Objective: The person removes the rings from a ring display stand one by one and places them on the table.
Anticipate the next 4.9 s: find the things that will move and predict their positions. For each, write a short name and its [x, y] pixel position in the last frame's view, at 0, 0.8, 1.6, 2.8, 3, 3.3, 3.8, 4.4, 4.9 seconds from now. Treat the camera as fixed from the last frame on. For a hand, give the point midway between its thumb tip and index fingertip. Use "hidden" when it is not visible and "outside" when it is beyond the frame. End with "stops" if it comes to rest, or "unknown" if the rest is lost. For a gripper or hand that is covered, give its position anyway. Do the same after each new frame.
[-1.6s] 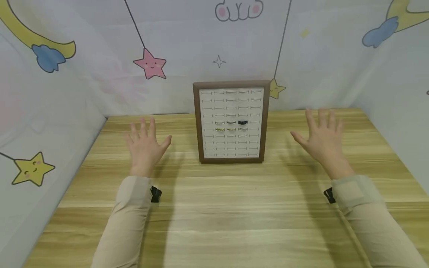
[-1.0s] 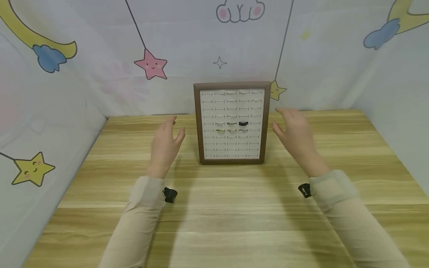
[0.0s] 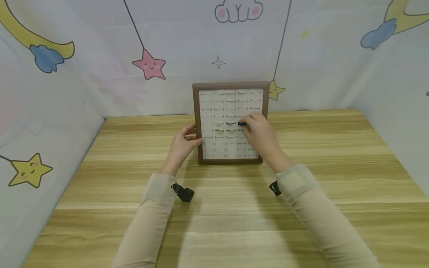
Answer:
black ring: [242, 124] [243, 123] [253, 114] [284, 136] [282, 140] stops
right hand: [238, 125] [240, 125] [251, 116] [280, 135] [279, 139] [280, 141] [282, 137] [269, 112] [239, 131]

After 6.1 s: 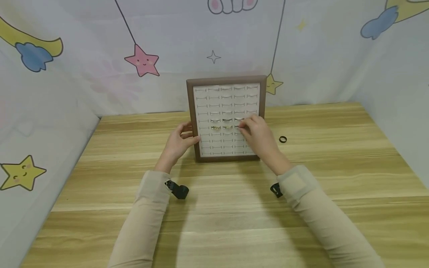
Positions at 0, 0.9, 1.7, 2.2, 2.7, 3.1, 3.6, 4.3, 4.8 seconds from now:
thin silver ring: [239, 127] [255, 115] [288, 128] [292, 137] [291, 141] stops
right hand: [236, 129] [252, 114] [284, 124] [287, 135] [286, 138] [289, 138] [287, 119] [239, 112] [225, 123]

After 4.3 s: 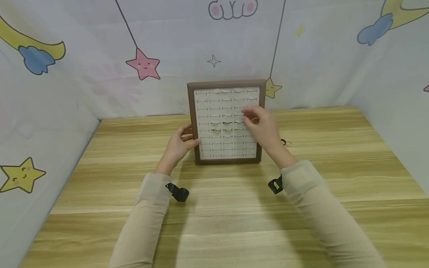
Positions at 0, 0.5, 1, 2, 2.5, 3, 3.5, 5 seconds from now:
thin dark metal ring: [227, 124] [227, 124] [226, 124] [227, 124] [241, 114] [280, 104] [296, 127] [295, 144]
right hand: [239, 115] [225, 125] [222, 126] [225, 125] [239, 114] [276, 103] [292, 125] [290, 142]

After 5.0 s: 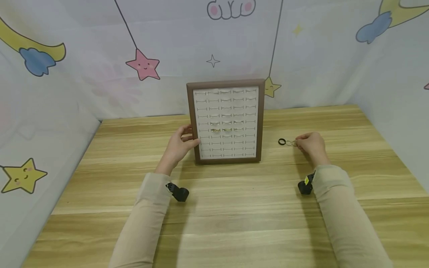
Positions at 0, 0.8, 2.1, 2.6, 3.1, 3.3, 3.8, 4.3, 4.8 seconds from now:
thin gold ring: [227, 130] [227, 130] [227, 130] [225, 130] [225, 130] [225, 129] [225, 125] [237, 117] [266, 108]
right hand: [290, 141] [273, 112] [224, 130] [222, 131] [223, 131] [223, 131] [224, 127] [235, 117] [262, 106]

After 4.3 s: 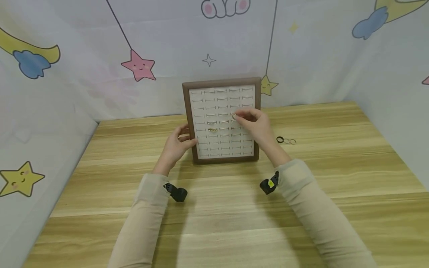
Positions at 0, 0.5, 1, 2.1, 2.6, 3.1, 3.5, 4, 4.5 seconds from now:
thin gold ring: [234, 116] [263, 107] [282, 118] [298, 139] stops
right hand: [232, 116] [259, 105] [276, 115] [294, 137] [294, 133] [284, 107] [261, 95] [223, 111] [212, 122]

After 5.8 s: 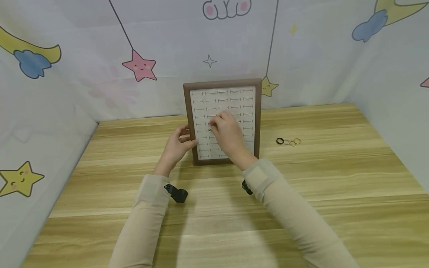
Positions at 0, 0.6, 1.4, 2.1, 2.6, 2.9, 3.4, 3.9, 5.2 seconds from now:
pale silver ring: [211, 124] [212, 124] [272, 102] [307, 127] [307, 140] stops
right hand: [207, 126] [211, 123] [265, 103] [301, 125] [302, 138] [303, 139] [306, 131] [282, 106] [210, 132]

